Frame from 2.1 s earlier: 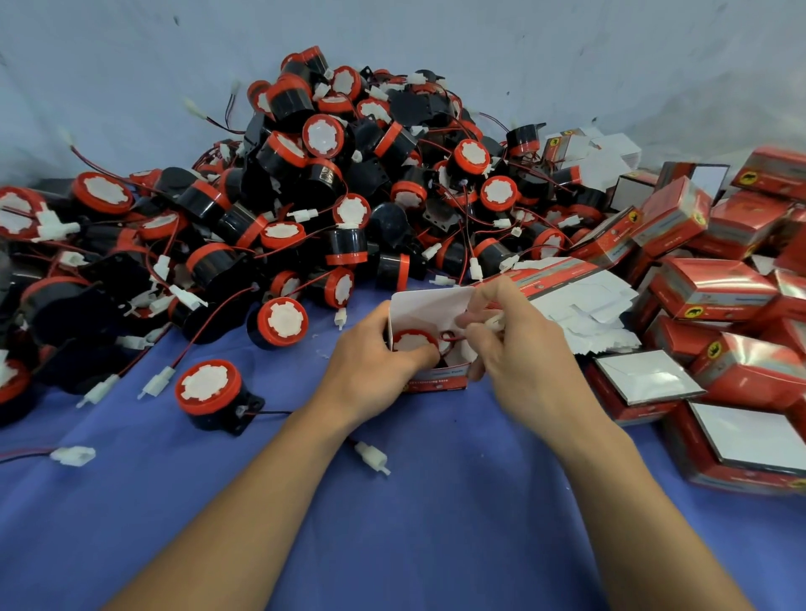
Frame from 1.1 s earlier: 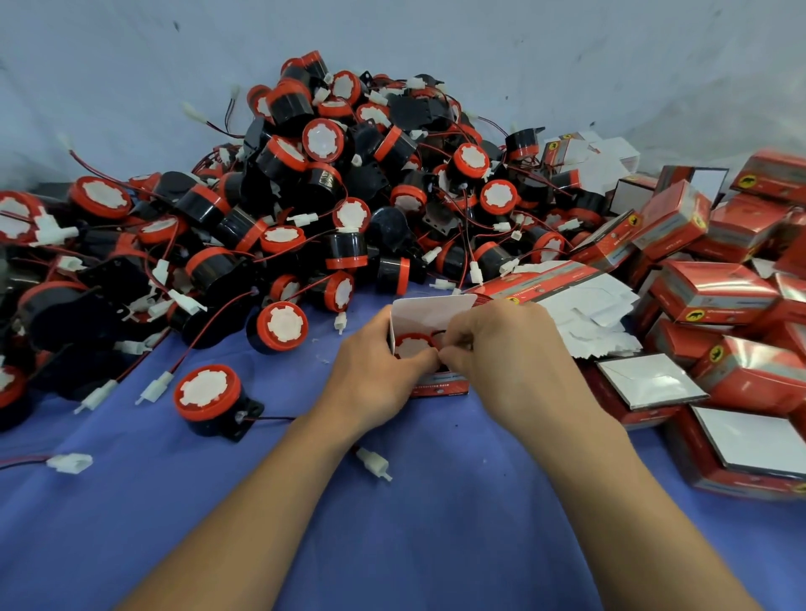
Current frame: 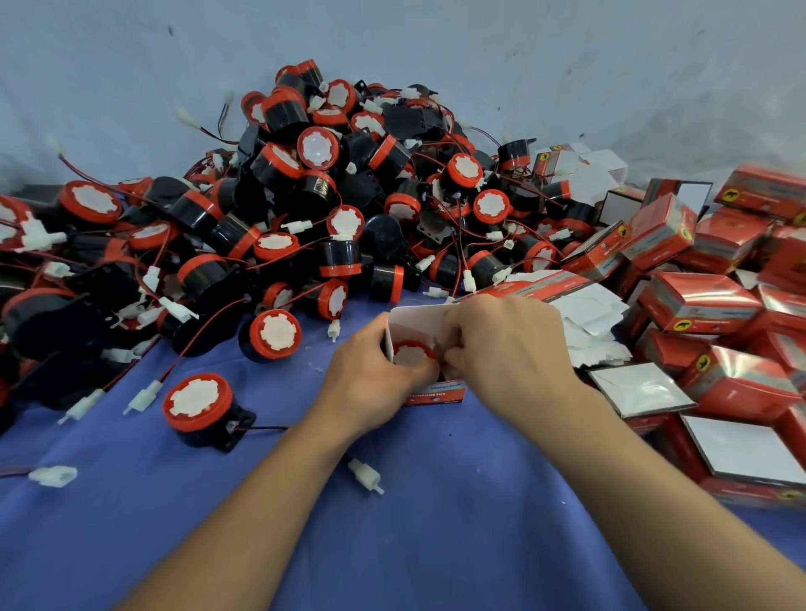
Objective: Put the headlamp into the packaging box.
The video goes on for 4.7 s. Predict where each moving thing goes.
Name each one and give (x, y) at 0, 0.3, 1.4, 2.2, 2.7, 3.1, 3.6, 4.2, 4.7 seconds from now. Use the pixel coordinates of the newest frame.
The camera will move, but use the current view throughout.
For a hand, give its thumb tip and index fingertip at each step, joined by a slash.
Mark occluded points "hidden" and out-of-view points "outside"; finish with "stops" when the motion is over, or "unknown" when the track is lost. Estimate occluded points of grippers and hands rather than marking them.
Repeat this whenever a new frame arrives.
red packaging box: (424, 365) (421, 362) (429, 355) (426, 360) (423, 368) (426, 369) (430, 381) stops
left hand: (434, 362)/(428, 326) (429, 357)/(429, 325) (433, 360)/(427, 321) (412, 342)/(417, 314) (402, 332)/(405, 329) (395, 315)/(395, 344) (416, 361)/(437, 337) (387, 373)/(439, 351) (426, 398)/(457, 351)
right hand: (456, 339)/(450, 338) (457, 337)/(452, 348) (445, 358)/(434, 328) (446, 334)/(421, 314) (450, 339)/(437, 362) (430, 364)/(422, 342) (448, 364)/(430, 338) (462, 375)/(439, 358) (445, 399)/(442, 362)

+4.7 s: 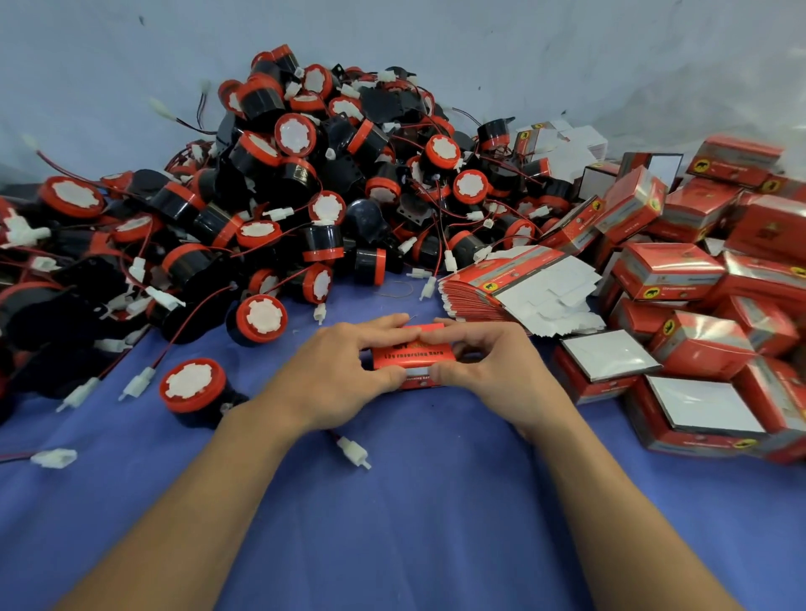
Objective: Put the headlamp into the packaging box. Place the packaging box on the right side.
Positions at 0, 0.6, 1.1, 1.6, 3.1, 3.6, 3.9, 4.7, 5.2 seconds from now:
red packaging box: (413, 359) (412, 362) (411, 362) (411, 362) (413, 364) (412, 361) (410, 353) (462, 361) (724, 165)
left hand: (408, 373)/(434, 326) (407, 344)/(430, 326) (404, 343)/(427, 328) (403, 347)/(422, 329) (395, 361)/(422, 351) (414, 363)/(403, 319) (402, 383)/(409, 296) (478, 398)/(500, 318) (553, 318)/(548, 253)
right hand: (427, 373)/(422, 338) (430, 347)/(420, 331) (430, 344)/(419, 330) (428, 360)/(424, 334) (435, 345)/(421, 339) (438, 352)/(425, 330) (415, 382)/(411, 335) (477, 414)/(474, 360) (583, 295)/(572, 278)

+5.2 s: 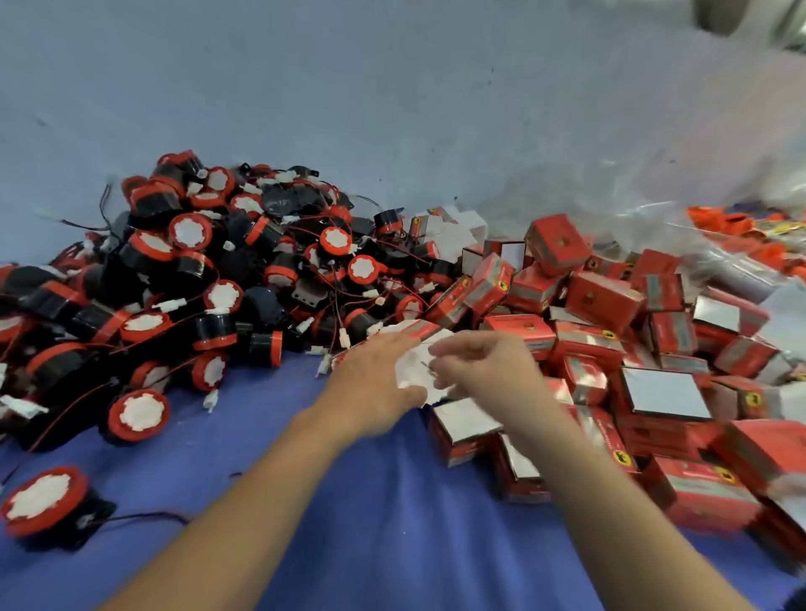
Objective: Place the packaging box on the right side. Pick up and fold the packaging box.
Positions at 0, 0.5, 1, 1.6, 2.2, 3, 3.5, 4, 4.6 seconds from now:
red packaging box: (416, 350) (412, 352) (335, 313) (350, 376) (308, 354) (287, 393) (316, 402) (316, 420) (301, 412)
left hand: (426, 388)/(421, 330) (374, 352)/(400, 342) (270, 327)/(284, 306) (294, 399)/(319, 368) (260, 372)/(292, 354) (250, 353)/(252, 323) (238, 332)/(326, 345) (324, 406)/(331, 368) (304, 420)/(316, 377)
right hand: (439, 368)/(430, 355) (433, 401)/(446, 349) (347, 375)/(371, 340) (317, 406)/(312, 386) (328, 412)/(333, 338) (290, 431)/(287, 429) (345, 399)/(333, 389) (337, 434)/(343, 426) (316, 416)/(304, 364)

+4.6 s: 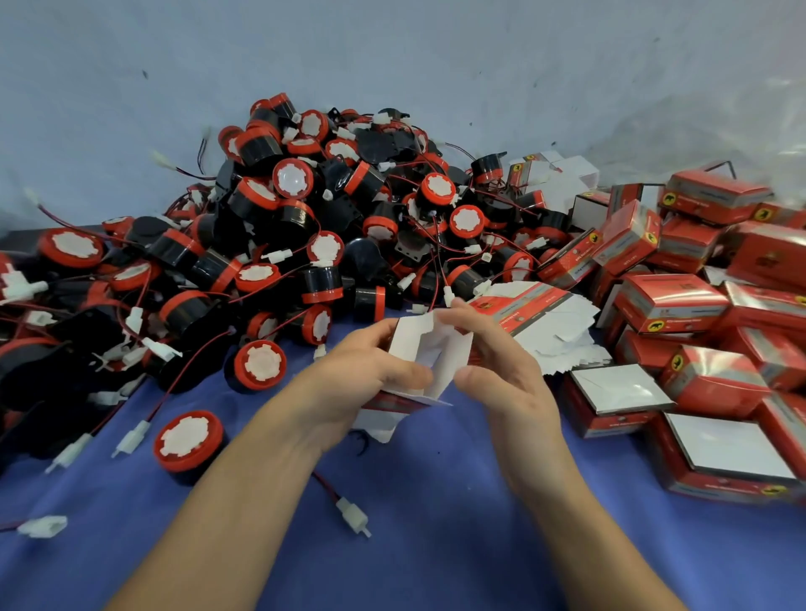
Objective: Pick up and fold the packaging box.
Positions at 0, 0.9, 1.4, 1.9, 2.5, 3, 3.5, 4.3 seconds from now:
red packaging box: (416, 372) (438, 379) (456, 370) (440, 373) (429, 399) (430, 394) (443, 394) (436, 384)
left hand: (428, 381)/(436, 335) (430, 373)/(435, 352) (429, 351)/(443, 324) (422, 362)/(444, 337) (402, 394)/(435, 382) (424, 399)/(442, 341) (433, 366)/(441, 348) (410, 340)/(426, 335)
right hand: (458, 379)/(438, 319) (445, 388)/(437, 346) (469, 362)/(454, 340) (458, 353)/(442, 342) (459, 375)/(426, 365) (422, 413)/(417, 356) (438, 374)/(428, 362) (447, 357)/(432, 356)

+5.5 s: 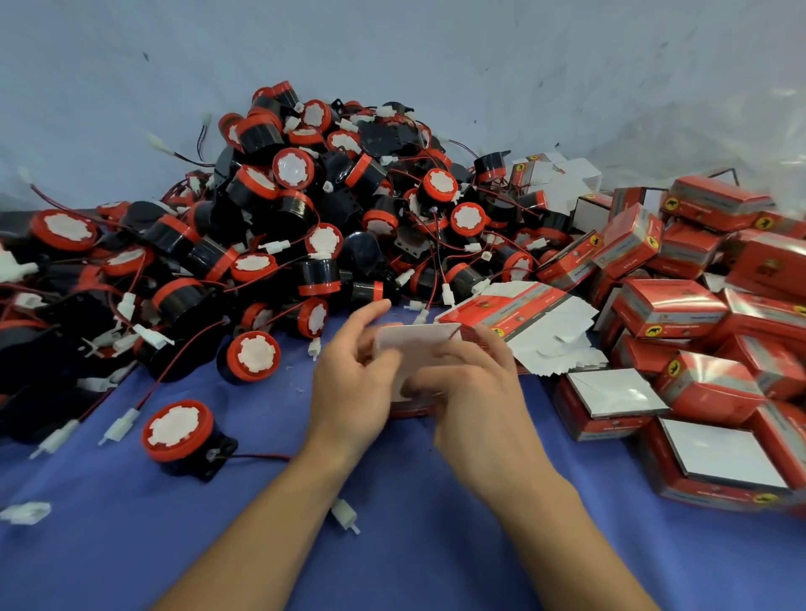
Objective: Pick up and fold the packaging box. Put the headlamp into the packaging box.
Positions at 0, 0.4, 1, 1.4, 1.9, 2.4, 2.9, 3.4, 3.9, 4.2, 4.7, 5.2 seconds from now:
red packaging box: (413, 369) (405, 372) (399, 369) (378, 364) (371, 365) (373, 373) (397, 372) (384, 370) (389, 376) (398, 374) (408, 381) (411, 374)
red and black headlamp with wire: (368, 294) (368, 294) (368, 294) (368, 294) (364, 292) (378, 284) (443, 283) (396, 360) (384, 378) (386, 375) (397, 379) (397, 375)
left hand: (391, 346)/(394, 299) (366, 349)/(394, 325) (362, 373)/(393, 335) (354, 333)/(364, 319) (349, 331)/(356, 315) (354, 334)/(364, 318) (375, 335)/(387, 322) (365, 336)/(389, 325) (371, 367)/(398, 324) (375, 379)/(389, 302) (378, 378)/(394, 305) (379, 377)/(395, 314)
right hand: (449, 411)/(403, 395) (422, 401)/(402, 381) (425, 385)/(415, 341) (455, 289)/(431, 278) (383, 305)/(371, 271) (371, 292)/(388, 280) (415, 297)/(444, 264) (367, 388)/(397, 332) (378, 377)/(384, 355) (402, 365)/(392, 336) (470, 392)/(452, 356) (468, 390)/(455, 354)

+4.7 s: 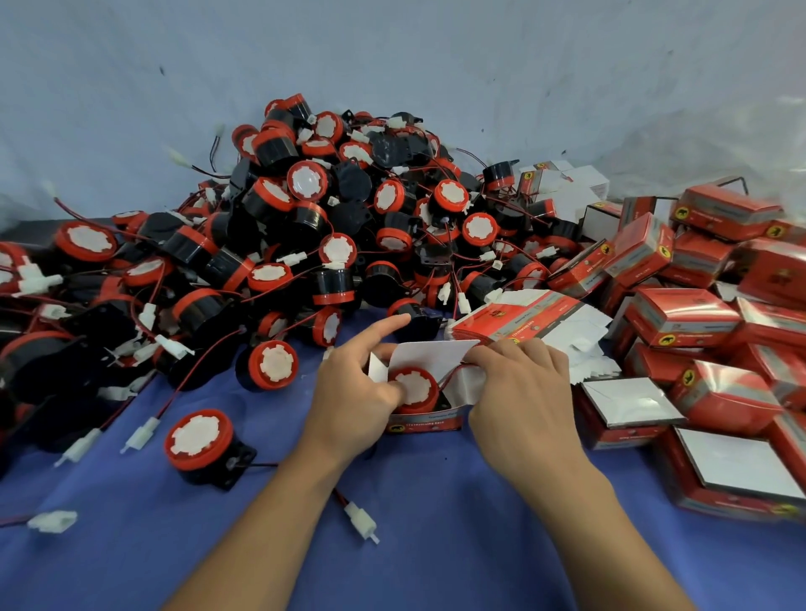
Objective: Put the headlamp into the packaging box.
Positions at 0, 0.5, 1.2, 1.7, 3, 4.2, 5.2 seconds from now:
red packaging box: (423, 391) (426, 384) (430, 387) (425, 386) (429, 369) (440, 350) (434, 348)
left hand: (393, 388)/(409, 316) (395, 386)/(410, 324) (454, 387)/(415, 320) (430, 397)/(412, 325) (459, 378)/(405, 318) (426, 393)/(448, 378) (456, 385)/(456, 380)
right hand: (485, 402)/(466, 366) (483, 400)/(469, 364) (471, 382)/(462, 390) (493, 365)/(488, 362) (466, 402)/(449, 408) (466, 390)/(451, 400) (453, 356)/(443, 367)

